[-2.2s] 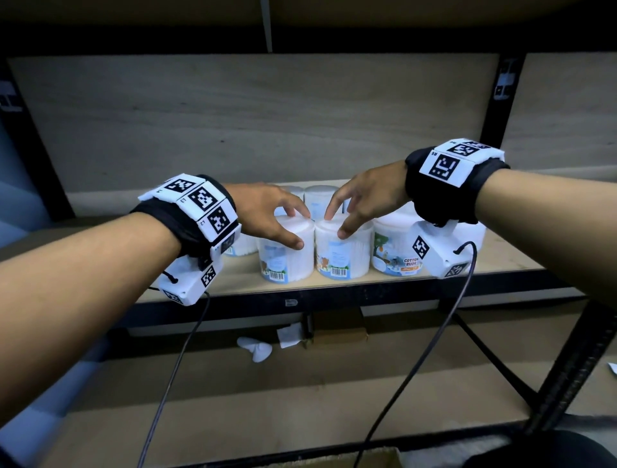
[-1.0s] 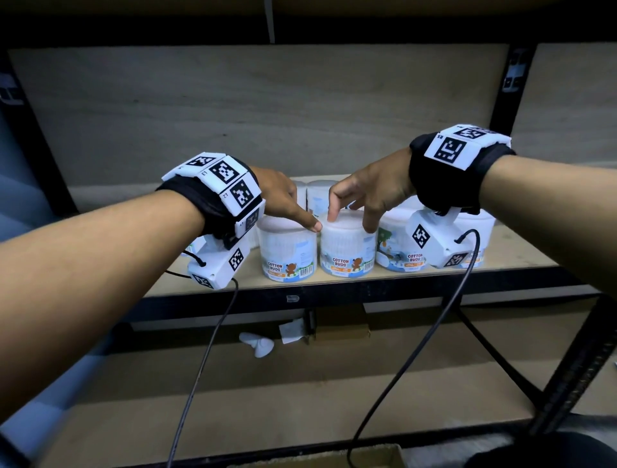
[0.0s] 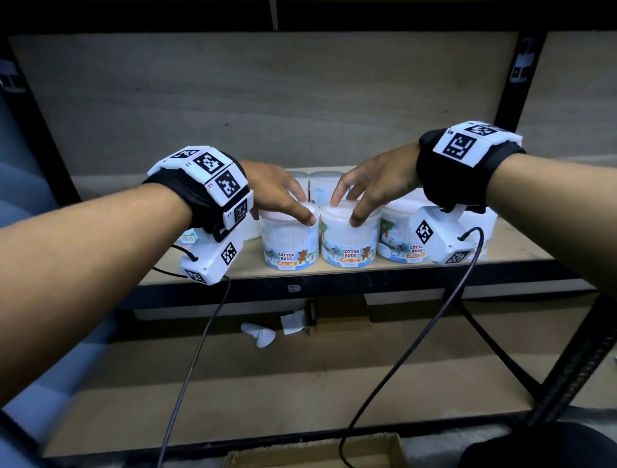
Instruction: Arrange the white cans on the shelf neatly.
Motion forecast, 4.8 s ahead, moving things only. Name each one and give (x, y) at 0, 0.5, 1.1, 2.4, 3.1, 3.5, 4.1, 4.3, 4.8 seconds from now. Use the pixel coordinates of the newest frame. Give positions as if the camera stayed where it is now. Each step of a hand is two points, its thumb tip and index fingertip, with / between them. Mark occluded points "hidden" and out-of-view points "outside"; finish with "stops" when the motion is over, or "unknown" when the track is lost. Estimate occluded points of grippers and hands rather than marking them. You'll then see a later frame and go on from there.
white cotton buds can: hidden hidden hidden (190, 216) (185, 222) (176, 230) (163, 242) stops
white cotton buds can: (250, 228) (250, 228) (250, 228) (234, 212) (232, 217) (230, 228) (222, 239) stops
left hand: (316, 223)/(307, 208) (323, 222)/(305, 210) (305, 200)/(285, 203) (206, 210)/(214, 189) (204, 213)/(211, 194) (197, 220)/(204, 200) (184, 231)/(196, 204) (182, 236)/(197, 201) (180, 225)/(195, 210)
right hand: (348, 224)/(333, 208) (351, 224)/(334, 208) (335, 212)/(331, 203) (234, 202)/(223, 190) (238, 207)/(223, 200) (234, 214)/(220, 206) (226, 223)/(208, 212) (209, 219)/(210, 204) (213, 226)/(215, 211)

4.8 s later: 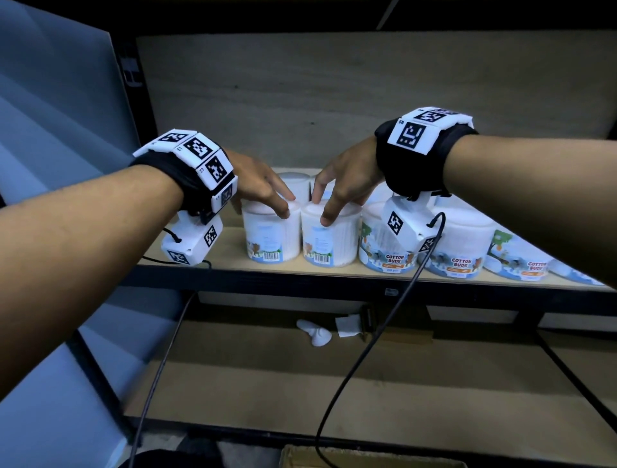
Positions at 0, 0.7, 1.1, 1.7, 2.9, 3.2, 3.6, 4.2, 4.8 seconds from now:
white cotton buds can: (272, 232) (272, 234) (272, 234) (271, 235) (287, 238) (287, 238) hidden hidden hidden
white cotton buds can: (330, 234) (330, 235) (329, 236) (331, 236) (337, 249) stops
left hand: (286, 217)/(295, 204) (303, 211)/(288, 201) (282, 222)/(292, 205) (291, 217)/(286, 209) (449, 160)/(454, 146) (479, 168)/(485, 159) (469, 177)/(476, 163) (470, 193)/(478, 178) (490, 194)/(461, 182)
right hand: (320, 221)/(316, 206) (325, 220)/(309, 204) (322, 218)/(321, 207) (338, 222)/(315, 208) (540, 162)/(523, 158) (558, 179)/(549, 173) (512, 181)/(508, 166) (503, 190)/(492, 178) (529, 191)/(493, 186)

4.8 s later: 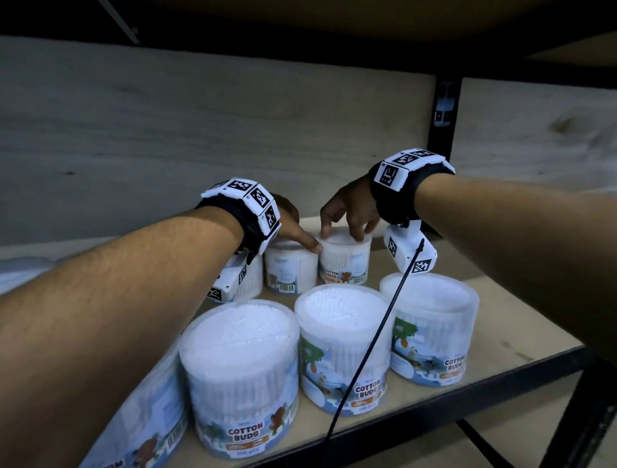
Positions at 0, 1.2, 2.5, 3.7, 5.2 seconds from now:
white cotton buds can: (145, 425) (145, 425) (145, 425) (145, 425) (131, 396)
white cotton buds can: (291, 265) (291, 266) (294, 268) (305, 275) (299, 278)
white cotton buds can: (344, 259) (344, 259) (354, 263) (372, 270) (376, 266)
left hand: (324, 252)/(295, 236) (329, 249)/(285, 234) (328, 259)/(303, 247) (341, 274)/(322, 261) (100, 433)/(143, 357)
right hand: (362, 243)/(325, 240) (360, 249)/(324, 232) (373, 255)/(331, 239) (394, 269)/(349, 256) (246, 397)/(235, 349)

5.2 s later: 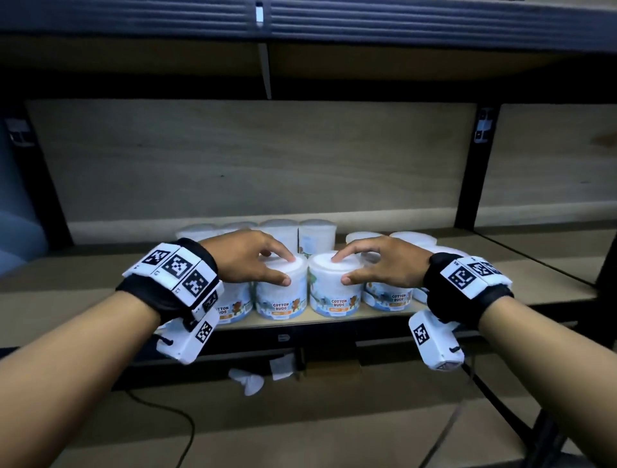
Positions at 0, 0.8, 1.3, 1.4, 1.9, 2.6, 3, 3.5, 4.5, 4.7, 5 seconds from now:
white cotton buds can: (279, 234) (279, 234) (279, 241) (279, 242) stops
white cotton buds can: (317, 236) (317, 236) (316, 242) (317, 243) (317, 243) (315, 241) (316, 242) (317, 246) (322, 248) stops
left hand: (290, 282)/(295, 264) (274, 224)/(282, 204) (287, 231)/(297, 214) (285, 232)/(296, 216) (290, 231)/(294, 218) (301, 227)/(278, 223) (300, 227)/(281, 218) (292, 232)/(290, 218) (295, 246)/(290, 235) (296, 248)/(292, 236) (297, 250)/(293, 240)
right hand: (342, 281)/(335, 265) (320, 219)/(315, 207) (303, 230)/(307, 217) (304, 231)/(309, 220) (309, 234)/(304, 221) (328, 236)/(297, 212) (327, 239)/(297, 207) (311, 235)/(306, 222) (316, 244)/(308, 229) (318, 246)/(309, 230) (320, 249)/(310, 233)

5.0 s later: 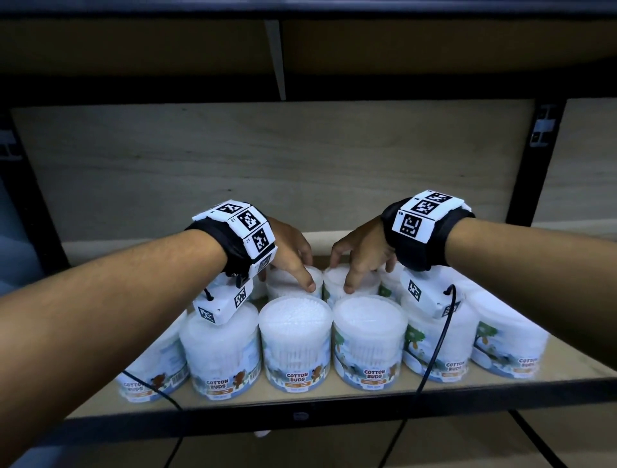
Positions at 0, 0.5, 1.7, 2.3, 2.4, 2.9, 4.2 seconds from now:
white cotton buds can: hidden hidden (195, 276) (196, 280) (194, 280) (186, 281) (177, 288)
white cotton buds can: (257, 278) (257, 278) (248, 275) (248, 276) (247, 276) (243, 276) (239, 283)
left hand: (317, 293)/(312, 275) (283, 268)/(285, 250) (187, 269)/(219, 247) (210, 269)/(212, 247) (212, 268)/(207, 248) (219, 265)/(181, 262) (202, 283)/(201, 266)
right hand: (346, 289)/(333, 265) (321, 273)/(320, 256) (221, 268)/(243, 248) (238, 266)/(230, 246) (240, 266)/(228, 248) (249, 269)/(219, 249) (223, 281)/(218, 264)

